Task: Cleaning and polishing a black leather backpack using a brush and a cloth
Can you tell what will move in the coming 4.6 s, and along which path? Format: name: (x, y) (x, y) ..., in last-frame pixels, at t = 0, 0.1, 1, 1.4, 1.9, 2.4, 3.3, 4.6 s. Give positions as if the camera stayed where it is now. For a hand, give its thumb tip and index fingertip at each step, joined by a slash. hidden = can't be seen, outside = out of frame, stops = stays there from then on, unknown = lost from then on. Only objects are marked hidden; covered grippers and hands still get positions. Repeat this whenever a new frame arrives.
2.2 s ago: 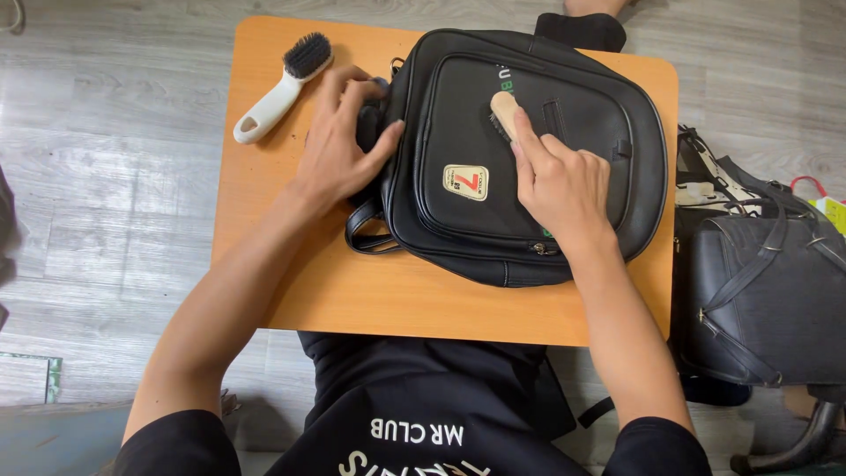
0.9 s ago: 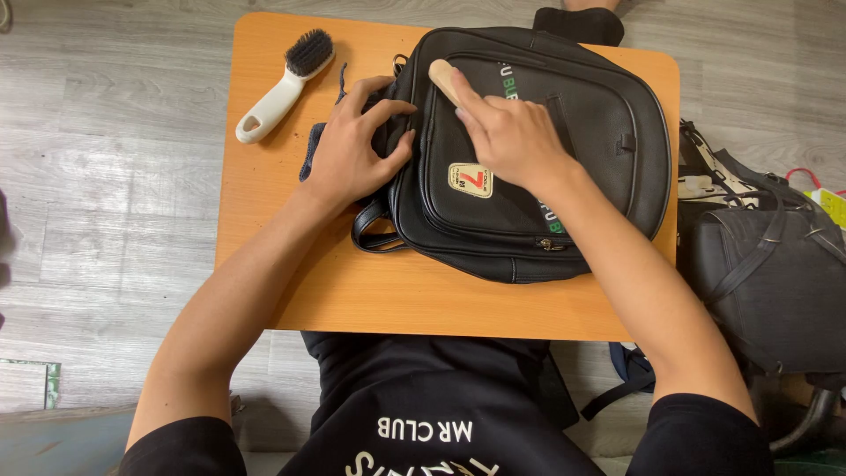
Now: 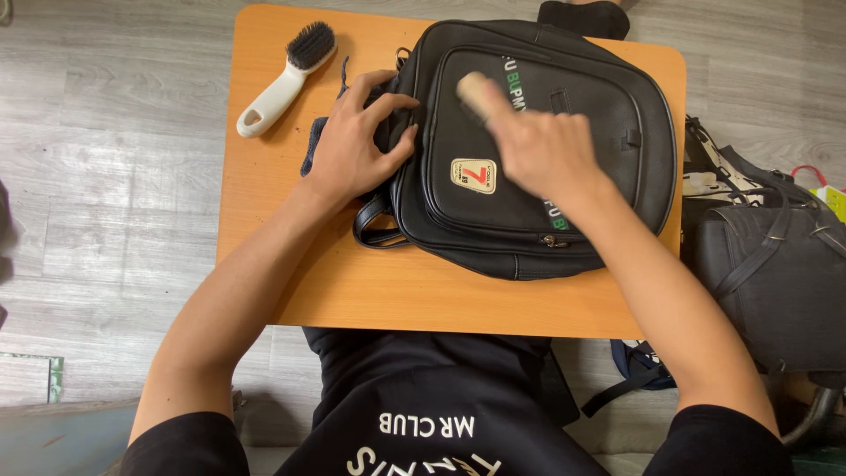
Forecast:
small wooden brush: (480, 98) (488, 92) (453, 167) (479, 156) (456, 201) (487, 189) (526, 213) (580, 192)
right hand: (489, 131)/(475, 84) (501, 127)/(490, 79) (486, 185)/(456, 144) (495, 188)/(472, 149) (487, 221)/(465, 184) (515, 214)/(495, 172) (562, 236)/(540, 191) (606, 223)/(583, 185)

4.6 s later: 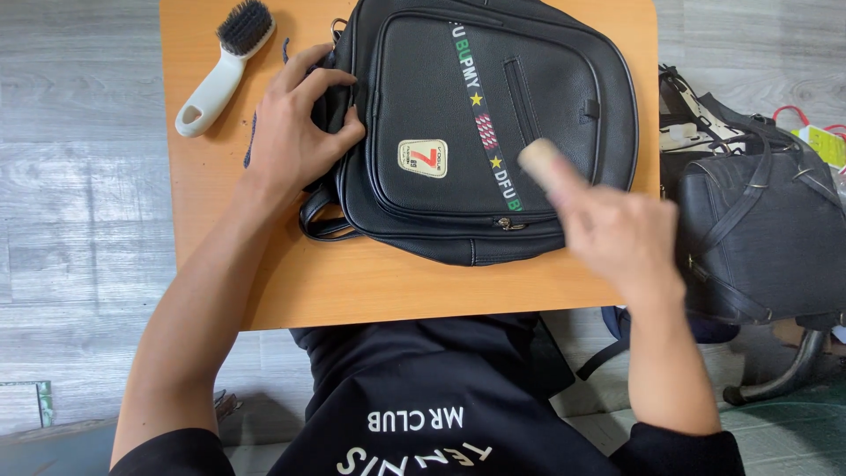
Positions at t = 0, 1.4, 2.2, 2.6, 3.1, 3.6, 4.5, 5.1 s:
small wooden brush: (545, 164) (564, 94) (551, 58) (488, 74) (485, 48) (444, 38) (381, 51) (407, 93)
right hand: (574, 194)/(547, 156) (571, 125)/(569, 90) (556, 110)/(529, 50) (506, 107)/(504, 57) (495, 89)/(492, 40) (458, 75)/(452, 27) (411, 83)/(398, 33) (426, 131)/(408, 83)

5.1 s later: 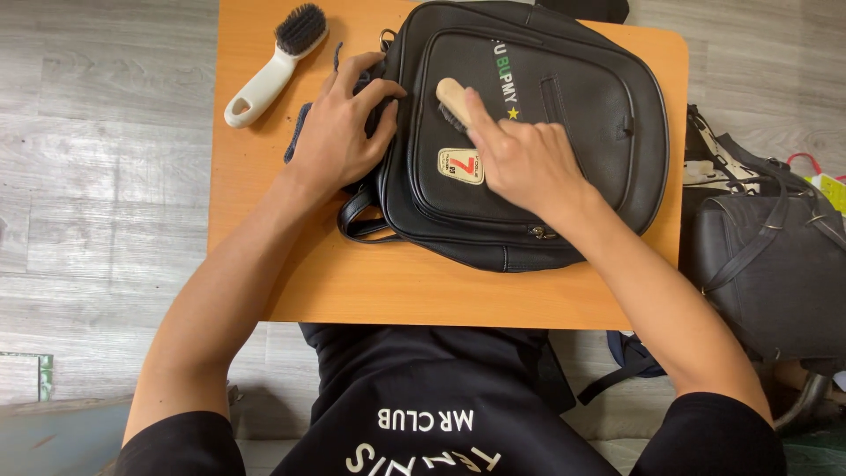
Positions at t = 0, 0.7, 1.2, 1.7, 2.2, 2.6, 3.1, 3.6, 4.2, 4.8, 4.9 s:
small wooden brush: (457, 102) (445, 153) (444, 180) (457, 196) (505, 163) (481, 204) (523, 200) (595, 180) (633, 175) (623, 166) (557, 197)
right hand: (470, 140)/(459, 92) (477, 180)/(461, 137) (481, 200)/(452, 157) (490, 214)/(471, 171) (517, 199)/(503, 159) (519, 225)/(495, 187) (558, 223)/(538, 177) (596, 216)/(585, 173) (627, 220)/(626, 176) (626, 208)/(621, 169) (607, 225)/(574, 177)

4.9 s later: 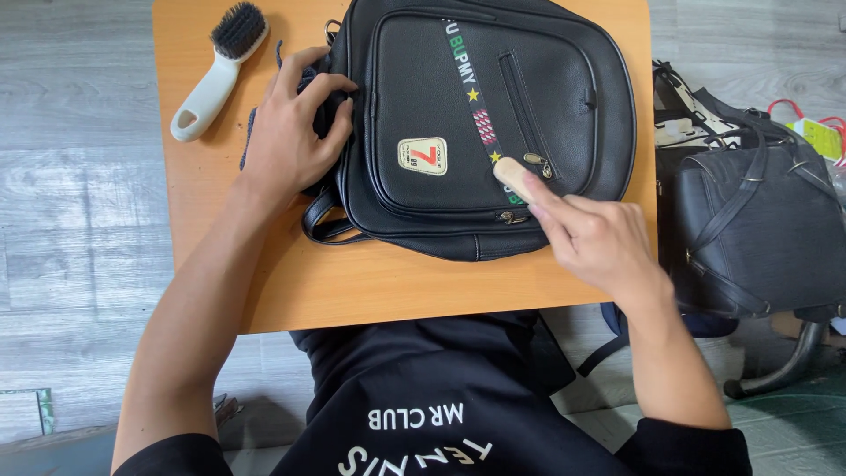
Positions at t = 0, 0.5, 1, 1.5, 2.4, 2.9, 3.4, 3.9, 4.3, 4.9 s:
small wooden brush: (517, 180) (573, 123) (530, 135) (529, 107) (488, 72) (459, 58) (407, 63) (383, 49) (401, 39) (390, 118)
right hand: (571, 202)/(531, 158) (579, 165)/(568, 126) (562, 163)/(527, 127) (554, 131)/(546, 88) (533, 97)/(496, 39) (494, 78)/(469, 26) (444, 81)/(412, 31) (413, 73)/(388, 19) (422, 81)/(406, 34) (428, 145)/(394, 91)

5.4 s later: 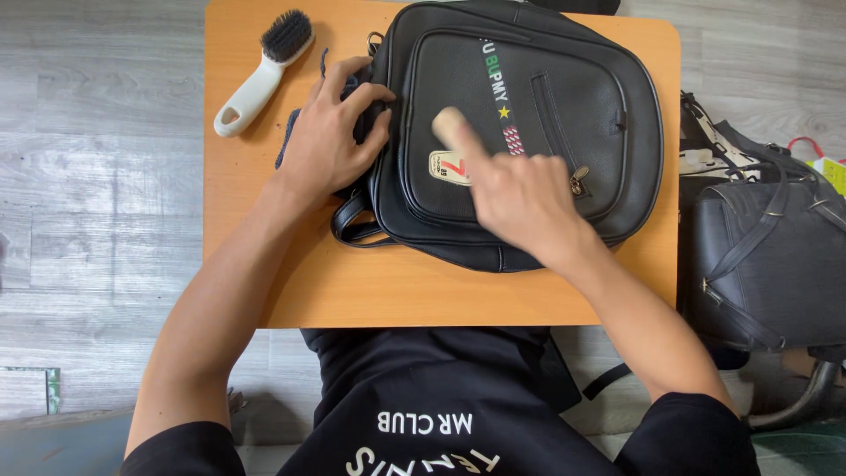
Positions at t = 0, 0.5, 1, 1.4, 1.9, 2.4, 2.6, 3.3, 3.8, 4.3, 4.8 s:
small wooden brush: (455, 132) (456, 154) (451, 183) (492, 173) (546, 172) (548, 200) (549, 204) (613, 158) (536, 180) (612, 117) (566, 113)
right hand: (477, 170)/(456, 125) (471, 199)/(437, 146) (474, 215)/(436, 172) (503, 214)/(484, 173) (548, 221)/(525, 163) (570, 232)/(546, 191) (581, 231)/(566, 191) (612, 200)/(594, 157) (579, 199)/(545, 156) (604, 155)/(599, 115) (581, 145)/(561, 101)

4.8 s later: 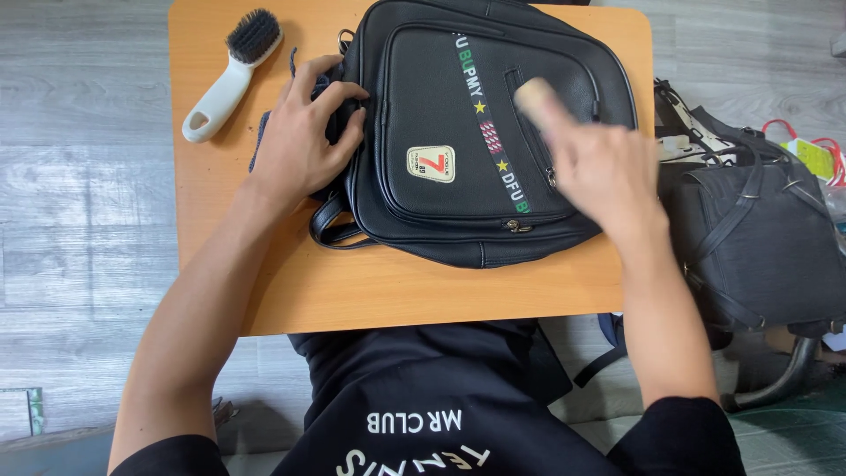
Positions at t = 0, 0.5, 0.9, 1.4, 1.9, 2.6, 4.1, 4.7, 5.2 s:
small wooden brush: (539, 104) (515, 104) (590, 71) (607, 68) (531, 63) (474, 73) (483, 137) (491, 157) (490, 180)
right hand: (556, 137)/(534, 93) (547, 126)/(519, 77) (585, 108)/(574, 60) (605, 103)/(606, 54) (534, 97)/(555, 60) (499, 93)/(516, 73) (511, 157)/(507, 113) (516, 181)/(515, 142) (522, 198)/(515, 153)

